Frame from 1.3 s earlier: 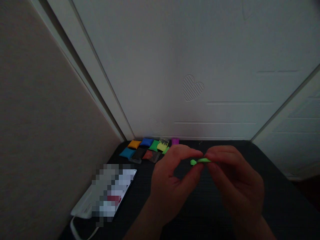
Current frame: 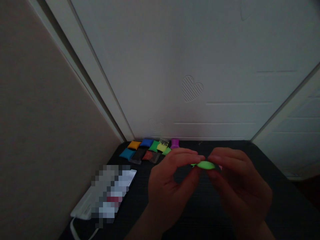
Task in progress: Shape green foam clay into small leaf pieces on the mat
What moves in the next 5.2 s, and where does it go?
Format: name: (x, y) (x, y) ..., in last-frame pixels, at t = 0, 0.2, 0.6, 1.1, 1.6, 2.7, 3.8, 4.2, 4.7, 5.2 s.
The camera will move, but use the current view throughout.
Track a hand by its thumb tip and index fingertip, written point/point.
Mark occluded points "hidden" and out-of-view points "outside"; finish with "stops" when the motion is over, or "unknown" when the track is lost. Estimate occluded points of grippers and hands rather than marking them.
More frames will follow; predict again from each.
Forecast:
left hand: (198, 172)/(202, 162) (199, 172)/(203, 161) (200, 173)/(204, 162) (200, 175)/(205, 166) (201, 176)/(202, 159) (199, 177)/(207, 167) (198, 179)/(196, 158) (197, 178)/(196, 160) (198, 178)/(199, 160) (194, 173)/(190, 152)
right hand: (209, 173)/(215, 161) (211, 174)/(214, 168) (213, 173)/(216, 170) (210, 175)/(215, 168) (213, 175)/(218, 170) (209, 177)/(212, 166) (209, 177)/(210, 168) (208, 177)/(209, 167) (210, 172)/(211, 162) (215, 172)/(213, 151)

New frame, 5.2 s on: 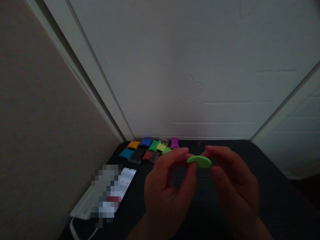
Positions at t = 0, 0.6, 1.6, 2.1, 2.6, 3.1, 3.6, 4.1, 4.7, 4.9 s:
flattened green foam clay leaf: (199, 161) (205, 163) (207, 173) (210, 178) (210, 183) (203, 168) (209, 158) (201, 158) (203, 158) (204, 158)
left hand: (192, 171)/(187, 151) (203, 178)/(200, 151) (204, 188)/(200, 157) (210, 195)/(207, 163) (211, 199)/(213, 169) (203, 182)/(204, 158) (202, 174)/(200, 154) (194, 168)/(200, 160) (194, 168)/(201, 159) (197, 169)/(201, 157)
right hand: (212, 170)/(210, 150) (210, 164)/(205, 160) (211, 171)/(207, 176) (213, 182)/(208, 184) (209, 188)/(206, 189) (203, 168)/(201, 160) (206, 161)/(205, 156) (204, 164)/(205, 155) (206, 165)/(206, 157) (206, 163)/(207, 158)

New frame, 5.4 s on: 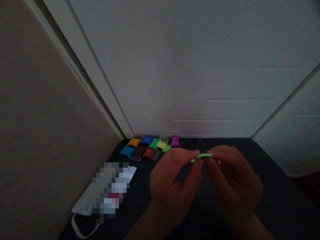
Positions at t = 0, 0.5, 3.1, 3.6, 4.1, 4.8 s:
flattened green foam clay leaf: (205, 155) (203, 155) (232, 223) (232, 223) (232, 223) (206, 161)
left hand: (197, 166)/(202, 156) (197, 165)/(199, 151) (209, 232)/(212, 218) unknown

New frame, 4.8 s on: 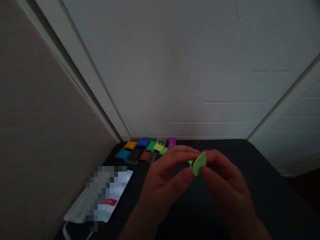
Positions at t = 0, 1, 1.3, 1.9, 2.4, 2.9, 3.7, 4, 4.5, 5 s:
flattened green foam clay leaf: (199, 164) (196, 156) (196, 156) (195, 156) (196, 157) (198, 163) (203, 169) (203, 172) (203, 171) (201, 169)
left hand: (192, 173)/(201, 160) (189, 165)/(192, 159) (189, 165)/(193, 160) (188, 166)/(190, 157) (187, 166)/(190, 158) (186, 169)/(190, 161) (191, 174)/(197, 168) (190, 178)/(199, 173) (192, 178)/(199, 171) (194, 176)/(199, 165)
right hand: (201, 169)/(198, 168) (199, 164)/(199, 159) (201, 164)/(202, 158) (201, 165)/(202, 161) (200, 168)/(201, 162) (200, 173)/(203, 166) (206, 179)/(211, 168) (206, 182)/(211, 169) (205, 181)/(207, 169) (205, 178)/(205, 169)

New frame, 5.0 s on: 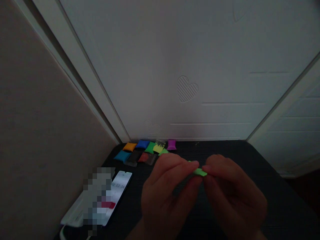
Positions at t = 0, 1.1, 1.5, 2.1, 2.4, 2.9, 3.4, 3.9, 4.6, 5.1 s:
flattened green foam clay leaf: (201, 172) (194, 162) (198, 166) (202, 182) (210, 192) (197, 161) (194, 159) (192, 160) (193, 163) (194, 165)
left hand: (193, 179)/(198, 169) (186, 170)/(189, 161) (188, 174)/(194, 168) unknown
right hand: (205, 181)/(205, 173) (198, 170)/(199, 160) (201, 170)/(202, 160) (212, 177)/(212, 175) (220, 181)/(219, 186) (199, 170)/(199, 157) (197, 169)/(195, 162) (197, 177)/(192, 163) (197, 177)/(193, 166) (197, 177)/(193, 168)

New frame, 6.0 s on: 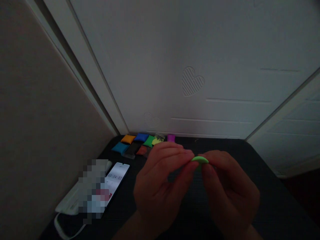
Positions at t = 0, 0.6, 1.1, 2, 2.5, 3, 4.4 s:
flattened green foam clay leaf: (200, 159) (204, 161) (204, 162) (206, 162) (210, 163) (204, 158) (200, 156)
left hand: (191, 165)/(195, 159) (194, 167)/(197, 161) (195, 169)/(197, 159) (198, 172)/(201, 164) (204, 174)/(206, 166) (201, 175)/(201, 156) (193, 167)/(198, 158)
right hand: (203, 172)/(200, 161) (208, 173)/(207, 161) (207, 174)/(207, 163) (209, 172)/(209, 161) unknown

